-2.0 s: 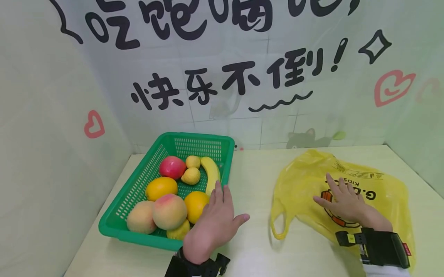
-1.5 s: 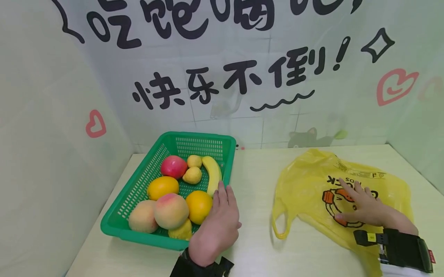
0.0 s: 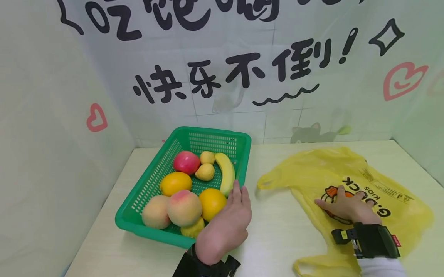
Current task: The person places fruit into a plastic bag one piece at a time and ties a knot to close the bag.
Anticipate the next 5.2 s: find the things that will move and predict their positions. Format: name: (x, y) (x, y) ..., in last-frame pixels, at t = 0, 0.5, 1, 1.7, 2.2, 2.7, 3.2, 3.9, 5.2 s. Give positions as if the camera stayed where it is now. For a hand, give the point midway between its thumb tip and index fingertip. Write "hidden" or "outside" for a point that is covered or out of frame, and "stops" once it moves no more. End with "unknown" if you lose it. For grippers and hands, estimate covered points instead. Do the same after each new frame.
yellow plastic bag: (347, 203) (349, 210) (344, 214) (333, 214) (334, 214) (331, 214) (327, 209) (334, 209) (326, 198)
left hand: (241, 204) (241, 206) (244, 208) (281, 224) (283, 224) (284, 209) (281, 213) (296, 230) (279, 224)
right hand: (321, 191) (317, 209) (318, 214) (291, 203) (294, 203) (300, 192) (318, 177) (319, 173) (359, 157)

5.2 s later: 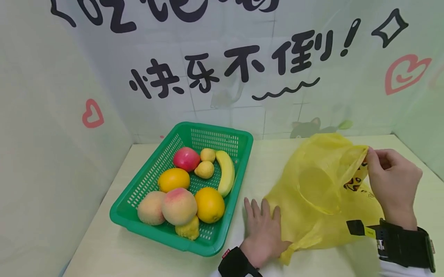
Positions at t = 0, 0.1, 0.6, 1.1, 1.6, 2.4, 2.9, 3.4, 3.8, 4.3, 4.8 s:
pink-topped peach: (180, 206) (180, 206) (180, 206) (180, 206) (180, 206) (180, 207) (181, 208) (180, 207) (181, 208) (188, 198) (224, 185)
left hand: (279, 221) (277, 222) (279, 221) (304, 215) (279, 205) (181, 193) (185, 204) (185, 205) (185, 206) (192, 195) (223, 181)
right hand: (361, 153) (369, 151) (367, 150) (353, 153) (360, 150) stops

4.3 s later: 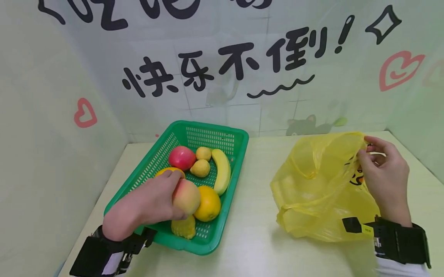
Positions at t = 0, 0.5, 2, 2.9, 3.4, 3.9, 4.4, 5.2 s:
pink-topped peach: (183, 198) (219, 184) (286, 177) (297, 202) (309, 205) (309, 213) (309, 216) (297, 211)
left hand: (187, 194) (217, 181) (281, 177) (294, 202) (305, 204) (308, 215) (308, 218) (289, 210)

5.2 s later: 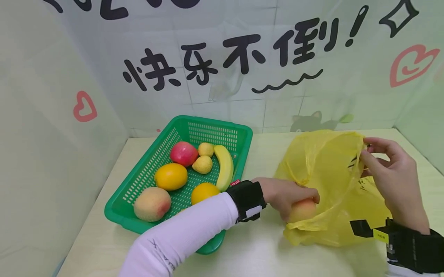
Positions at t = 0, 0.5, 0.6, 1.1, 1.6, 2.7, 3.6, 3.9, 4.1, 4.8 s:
round orange: (206, 196) (206, 196) (206, 196) (206, 196) (206, 196) (206, 196) (208, 202) (208, 202) (210, 192) (219, 167)
left hand: (294, 210) (298, 205) (295, 204) (281, 190) (257, 153) (213, 183) (213, 201) (213, 200) (213, 191) (220, 162)

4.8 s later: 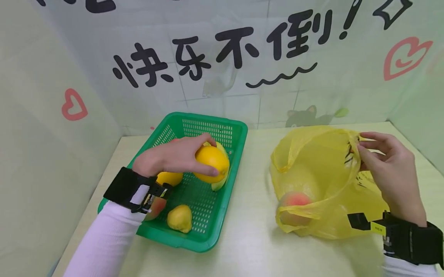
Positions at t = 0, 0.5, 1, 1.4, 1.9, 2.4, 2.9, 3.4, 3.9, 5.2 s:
round orange: (211, 164) (246, 154) (289, 158) (295, 160) (309, 160) (326, 178) (326, 185) (323, 188) (322, 186) (317, 185)
left hand: (215, 159) (246, 151) (285, 156) (293, 159) (306, 161) (322, 176) (326, 181) (324, 186) (324, 182) (265, 129)
right hand: (349, 140) (354, 142) (356, 144) stops

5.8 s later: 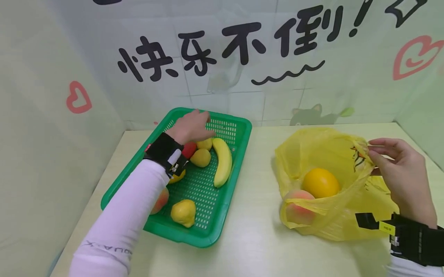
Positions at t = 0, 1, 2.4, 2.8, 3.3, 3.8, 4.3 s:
red apple: (186, 149) (185, 149) (192, 138) (216, 125) (267, 126) (308, 141) (329, 158)
left hand: (210, 127) (187, 147) (193, 135) (215, 120) (264, 123) (302, 139) (324, 156)

